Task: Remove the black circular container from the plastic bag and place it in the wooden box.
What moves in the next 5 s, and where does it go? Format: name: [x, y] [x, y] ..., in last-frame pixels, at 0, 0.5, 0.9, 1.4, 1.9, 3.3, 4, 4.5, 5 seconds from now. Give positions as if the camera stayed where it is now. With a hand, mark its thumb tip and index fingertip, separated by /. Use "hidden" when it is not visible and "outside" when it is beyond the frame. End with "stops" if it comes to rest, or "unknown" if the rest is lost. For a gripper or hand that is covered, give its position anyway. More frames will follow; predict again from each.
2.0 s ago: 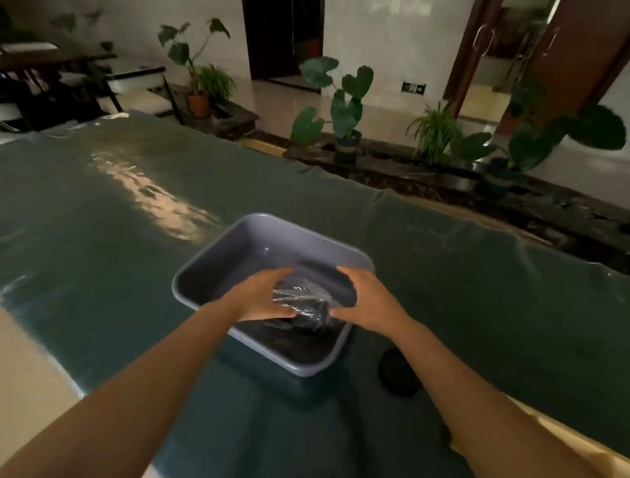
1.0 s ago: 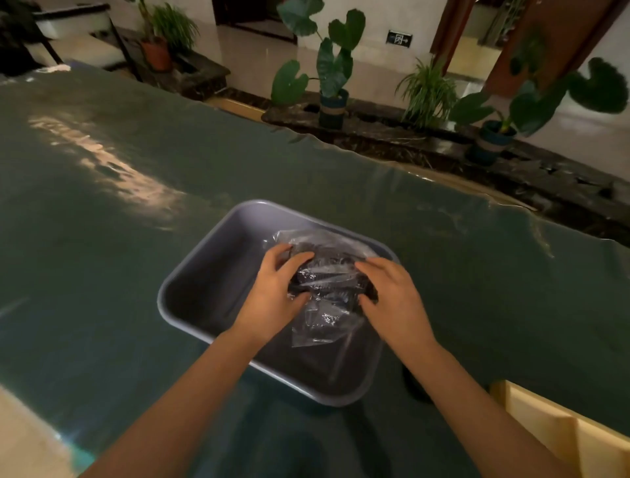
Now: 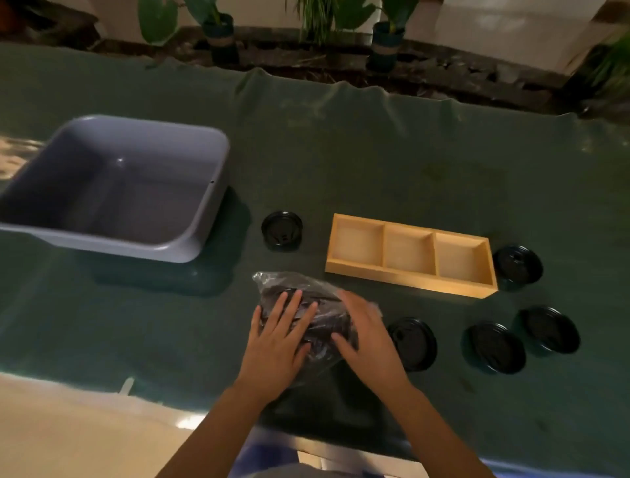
clear plastic bag: [313, 320] [315, 322] [324, 317] [327, 318] [333, 317] [342, 333] [335, 327] stops
stack of black lids: hidden hidden hidden hidden hidden hidden [332, 313] [378, 309] [423, 223]
left hand: [310, 344]/[314, 302] [312, 319]/[315, 280] [310, 317]/[315, 279] [305, 326]/[313, 285] [307, 321]/[312, 281] [303, 343]/[310, 280] [295, 323]/[299, 285] stops
right hand: [335, 335]/[340, 291] [379, 301]/[384, 292] [425, 300]/[437, 296] [371, 282]/[394, 238] [400, 284]/[404, 281] [354, 317]/[351, 322] [343, 306]/[338, 285] [376, 311]/[374, 289] [438, 231]/[440, 212]

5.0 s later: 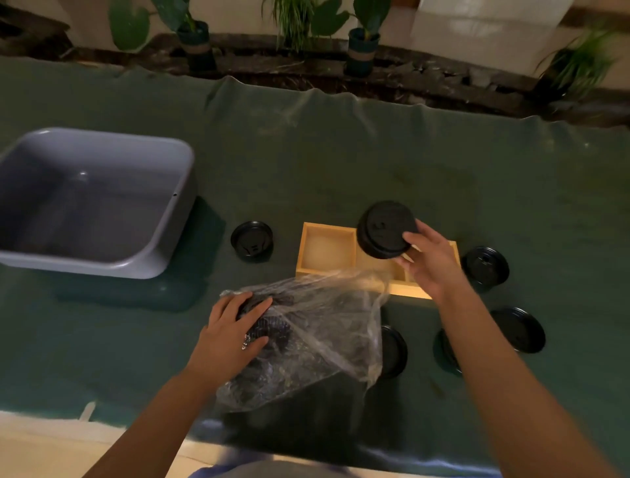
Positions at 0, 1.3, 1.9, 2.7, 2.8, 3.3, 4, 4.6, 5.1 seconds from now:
stack of black lids: [386, 230] [328, 250] stops
stack of black lids: hidden hidden hidden hidden hidden hidden [276, 334] [317, 333] [406, 265]
left hand: [264, 336]/[265, 297] [256, 342]/[250, 280] [244, 341]/[237, 292] [264, 323]/[252, 287] [264, 323]/[257, 291] [247, 329]/[252, 298] stops
right hand: [401, 237]/[402, 218] [369, 320]/[358, 325] [259, 305]/[270, 321] [285, 317]/[286, 301] [273, 319]/[267, 310] [270, 319]/[265, 302] [290, 333]/[289, 302] [314, 345]/[322, 322] [409, 275]/[416, 254]

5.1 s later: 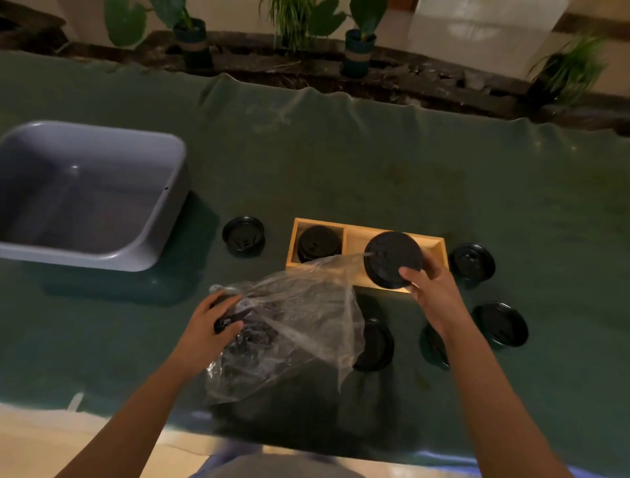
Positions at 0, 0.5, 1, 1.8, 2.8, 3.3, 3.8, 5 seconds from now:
clear plastic bag: [290, 327] [288, 328] [287, 329] [287, 329] [294, 331] [300, 335] [291, 333] [300, 348]
stack of black lids: [393, 259] [369, 246] stops
stack of black lids: hidden hidden hidden hidden [235, 317] [254, 318] [287, 320] [427, 307]
left hand: [239, 323]/[240, 294] [237, 329]/[236, 297] [238, 328]/[237, 297] [238, 326]/[237, 295] [224, 320]/[226, 308] [236, 324]/[238, 296] [228, 333]/[209, 290] [273, 307]/[301, 270]
right hand: [395, 268]/[403, 249] [374, 246]/[383, 237] [369, 254]/[369, 233] [363, 271]/[364, 243] [235, 305]/[239, 302] [231, 312]/[257, 289] [285, 323]/[290, 303] [444, 312]/[435, 296]

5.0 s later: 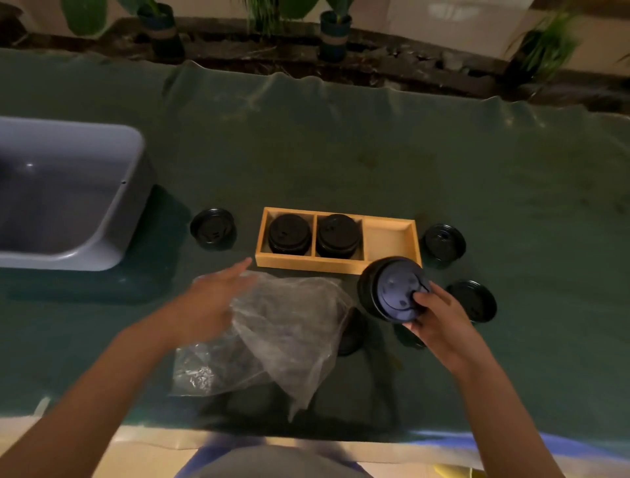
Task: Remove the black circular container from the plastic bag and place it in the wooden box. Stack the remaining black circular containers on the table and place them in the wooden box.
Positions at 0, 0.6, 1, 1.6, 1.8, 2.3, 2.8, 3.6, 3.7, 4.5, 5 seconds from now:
clear plastic bag: [268, 337] [253, 334] stops
stack of black lids: [394, 289] [416, 211] [405, 230] [393, 241] stops
black round lid: [411, 335] [411, 335] [411, 335] [411, 335] [411, 335] [411, 335] [419, 324] [429, 307] [419, 303] hidden hidden
black round lid: [474, 301] [474, 301] [474, 301] [474, 301] [474, 301] [474, 301] [481, 294] [441, 302] [429, 298] hidden hidden
black round lid: [444, 243] [444, 243] [444, 243] [444, 243] [444, 243] [444, 243] [444, 243] [444, 243] [444, 243] [399, 293] [393, 312]
left hand: [238, 298]/[264, 258] [406, 195]/[401, 204] [398, 217]/[396, 222] [383, 232]/[377, 232] [380, 236]/[373, 230] [410, 285]/[398, 271] [397, 318]/[398, 321] [414, 305]/[415, 279] [404, 303]/[404, 277] [402, 281]/[396, 268] [402, 317]/[385, 288]
right hand: [409, 292]/[401, 277] [434, 210]/[432, 204] [417, 221]/[409, 221] [401, 232]/[402, 222] [402, 235]/[402, 221] [465, 255]/[467, 242] [487, 297]/[482, 292] [452, 270]/[441, 267] [471, 258]/[464, 258] [429, 278]/[423, 270] [415, 297]/[404, 286]

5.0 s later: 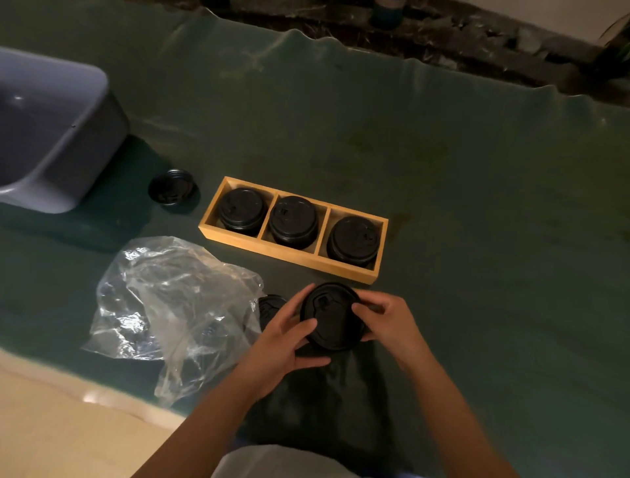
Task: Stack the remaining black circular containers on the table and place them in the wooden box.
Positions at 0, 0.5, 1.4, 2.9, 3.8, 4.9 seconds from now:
black round lid: [171, 187] [171, 187] [171, 187] [165, 186] [104, 162] [195, 199]
black round lid: [271, 312] [271, 312] [294, 300] [11, 209] hidden hidden
black round lid: [333, 316] [295, 347] [285, 345] hidden hidden hidden
left hand: [316, 327]/[314, 290] [274, 360]/[273, 325] [260, 356]/[263, 321] [18, 230]/[19, 208] [91, 161]/[94, 147] [180, 189]/[194, 190]
right hand: [351, 307]/[340, 292] [301, 307]/[307, 299] [330, 300]/[333, 304] [174, 181]/[189, 157] [151, 153]/[151, 144] [214, 198]/[232, 194]

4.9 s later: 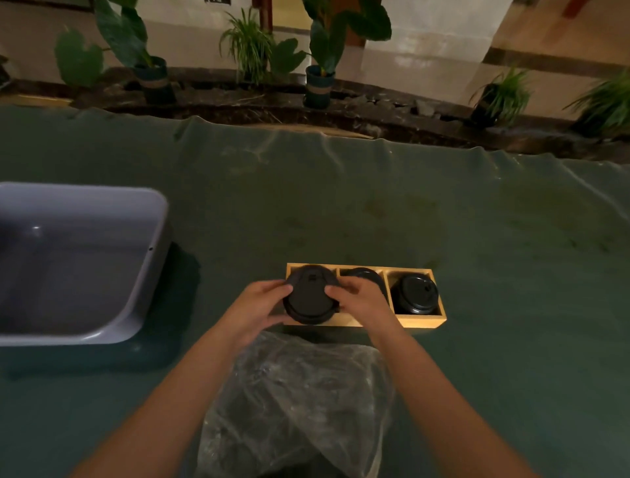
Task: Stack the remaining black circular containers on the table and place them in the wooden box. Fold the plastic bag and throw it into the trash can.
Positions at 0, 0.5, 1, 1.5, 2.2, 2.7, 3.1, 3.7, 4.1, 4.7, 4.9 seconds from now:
clear plastic bag: [300, 404] [300, 404] [300, 404] [297, 411] [348, 332] [359, 349] [364, 355] [372, 341] [360, 344] [363, 318] [360, 312]
black round lid: [311, 294] [316, 280] [317, 278] [319, 277] [319, 277] [319, 277] [319, 277] [319, 277] [319, 277] hidden hidden
left hand: [292, 288]/[301, 286] [297, 275]/[298, 286] [297, 269]/[286, 272] [235, 380]/[227, 393] [269, 289]/[265, 279] [293, 270]/[287, 271] [341, 343]/[315, 275] [331, 323]/[327, 276] [329, 325]/[317, 309] [341, 302]/[284, 258] [315, 294]/[284, 269]
right hand: [325, 289]/[328, 281] [325, 273]/[331, 278] [328, 270]/[338, 255] [304, 365]/[310, 338] [388, 338]/[377, 316] [399, 382]/[395, 336] [424, 319]/[426, 297] [418, 352]/[444, 289] [426, 326]/[429, 321] [381, 305]/[381, 281] [385, 293]/[387, 274]

